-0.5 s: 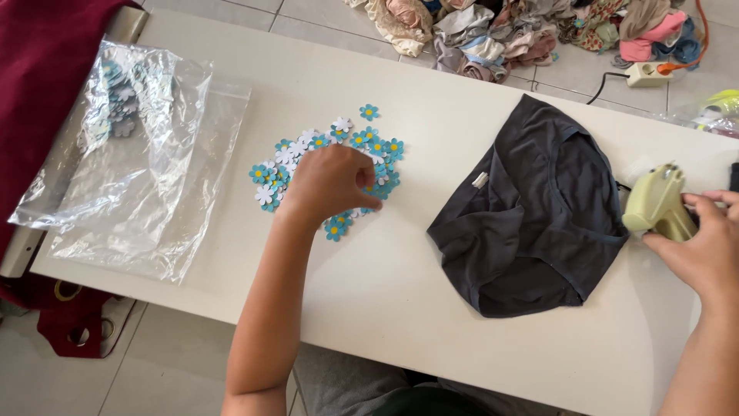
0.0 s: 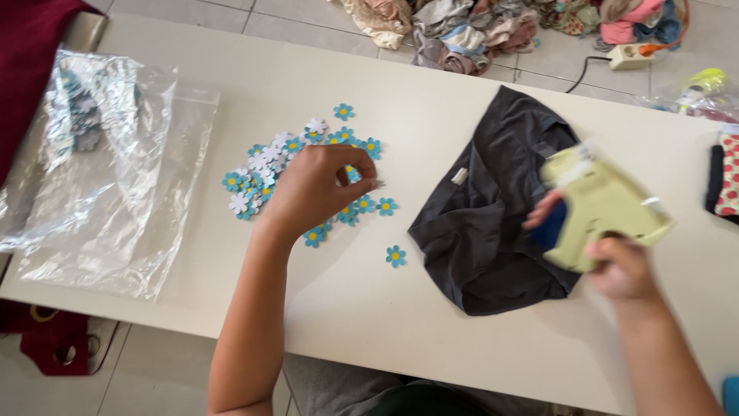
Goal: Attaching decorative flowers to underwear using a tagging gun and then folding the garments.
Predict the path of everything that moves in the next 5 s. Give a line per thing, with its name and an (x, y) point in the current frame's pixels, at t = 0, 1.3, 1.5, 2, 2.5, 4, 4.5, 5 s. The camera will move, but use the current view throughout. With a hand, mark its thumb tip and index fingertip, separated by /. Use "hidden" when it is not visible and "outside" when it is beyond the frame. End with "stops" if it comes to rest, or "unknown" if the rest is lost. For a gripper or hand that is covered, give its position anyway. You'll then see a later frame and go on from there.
pale green tagging gun: (598, 208) (522, 245) (521, 245) (522, 251) (521, 250) (573, 226) (532, 204) (540, 202)
dark grey underwear: (502, 206) (502, 206) (502, 206) (502, 206) (502, 206) (502, 206) (521, 207) (513, 203)
blue paper flower with yellow center: (379, 183) (454, 202) (454, 203) (457, 203) (455, 203) (531, 186) (490, 170) (496, 170)
left hand: (371, 181)/(368, 187) (443, 202)/(447, 193) (443, 204)/(446, 195) (446, 206)/(449, 198) (445, 205)/(448, 197) (434, 229)/(423, 216) (462, 223)/(466, 217) (443, 228)/(444, 228)
right hand: (589, 249)/(561, 193) (506, 266)/(479, 230) (507, 265)/(478, 231) (500, 273)/(481, 236) (501, 272)/(477, 240) (571, 249)/(525, 215) (538, 217)/(498, 197) (537, 225)/(500, 195)

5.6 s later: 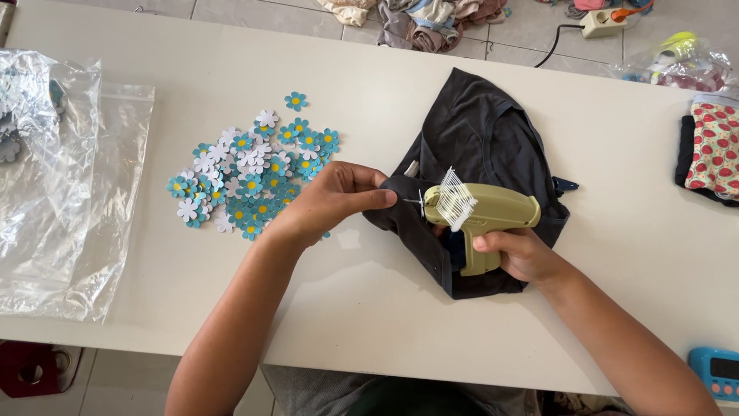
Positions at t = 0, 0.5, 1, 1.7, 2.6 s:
blue paper flower with yellow center: (421, 203) (420, 202) (417, 188) hidden hidden
left hand: (390, 198)/(394, 200) (391, 197)/(395, 197) (401, 192)/(398, 186) (401, 192)/(401, 182) (397, 196)/(413, 197)
right hand: (480, 242)/(463, 213) (474, 239)/(462, 213) (467, 235)/(460, 209) (455, 243)/(448, 223) (464, 248)/(456, 228)

